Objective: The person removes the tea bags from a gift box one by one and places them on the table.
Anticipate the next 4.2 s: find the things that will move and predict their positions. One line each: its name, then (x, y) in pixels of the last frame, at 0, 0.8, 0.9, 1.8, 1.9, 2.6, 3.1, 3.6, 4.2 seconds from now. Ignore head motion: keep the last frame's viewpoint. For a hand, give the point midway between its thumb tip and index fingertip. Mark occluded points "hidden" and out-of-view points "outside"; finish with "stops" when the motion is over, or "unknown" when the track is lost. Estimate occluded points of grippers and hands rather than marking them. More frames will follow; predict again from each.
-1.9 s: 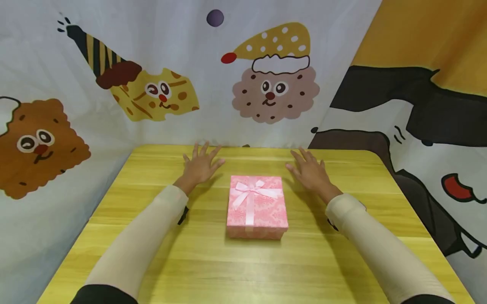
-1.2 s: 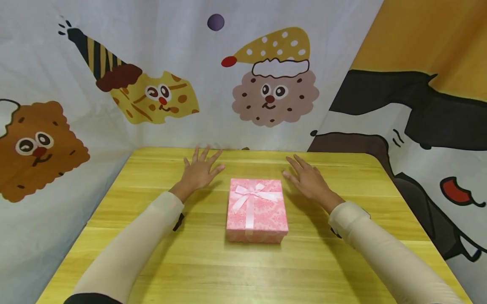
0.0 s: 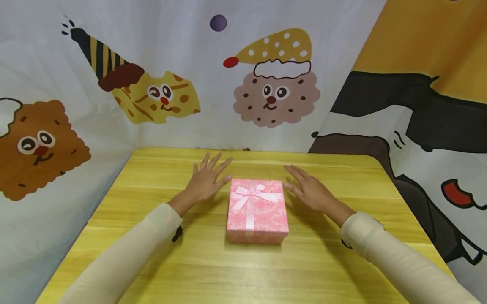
left hand: (232, 167) (235, 172) (235, 173) (237, 184) stops
right hand: (287, 175) (284, 179) (283, 179) (280, 188) stops

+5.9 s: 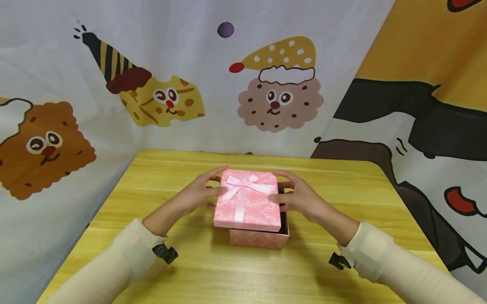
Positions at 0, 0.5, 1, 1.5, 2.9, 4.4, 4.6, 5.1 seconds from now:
pink gift box lid with bow: (248, 198) (225, 193) (205, 187) (192, 188) (182, 198) (185, 205) stops
left hand: (228, 177) (205, 173) (184, 168) (172, 176) (165, 185) (168, 191) (167, 189) (172, 186)
right hand: (272, 184) (252, 179) (231, 175) (218, 175) (206, 194) (202, 195) stops

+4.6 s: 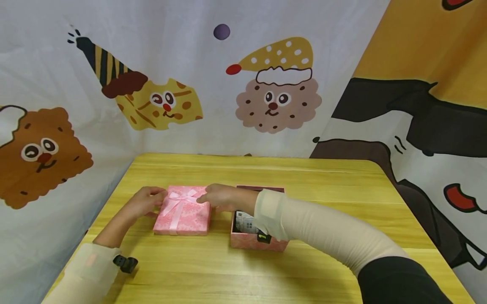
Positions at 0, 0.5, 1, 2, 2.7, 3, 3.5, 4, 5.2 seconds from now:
left hand: (166, 193) (171, 190) (178, 186) (195, 181) (211, 179) (217, 179) (229, 181) (243, 187) (240, 196)
right hand: (202, 196) (200, 195) (199, 193) (216, 188) (231, 184) (240, 182) (256, 182) (270, 184) (278, 196)

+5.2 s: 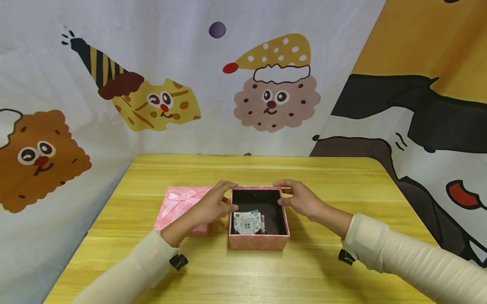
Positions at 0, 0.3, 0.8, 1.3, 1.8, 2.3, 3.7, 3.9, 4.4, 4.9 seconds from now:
right hand: (277, 195) (277, 192) (280, 189) (275, 189) (268, 189) (254, 194) (246, 218) (245, 220) (243, 221) (243, 213)

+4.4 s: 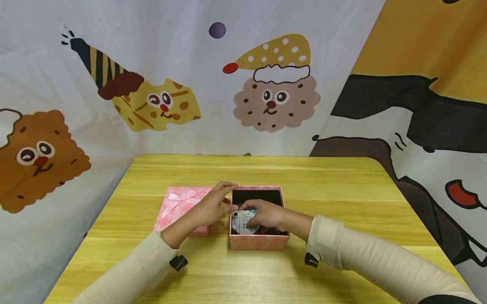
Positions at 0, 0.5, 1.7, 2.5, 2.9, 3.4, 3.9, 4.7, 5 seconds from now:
white and dark blue tea bag: (244, 221) (245, 217) (270, 188) (295, 180) (299, 181) (297, 186) (297, 192) (296, 196) (296, 197)
right hand: (243, 221) (243, 213) (272, 177) (299, 170) (303, 171) (301, 177) (302, 184) (301, 189) (302, 190)

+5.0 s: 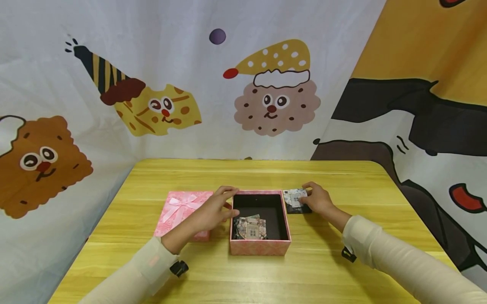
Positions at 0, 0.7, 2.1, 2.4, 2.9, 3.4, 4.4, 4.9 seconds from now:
right hand: (303, 194) (306, 193) (298, 189) (295, 189) (291, 190) (287, 191) (274, 194) (264, 197)

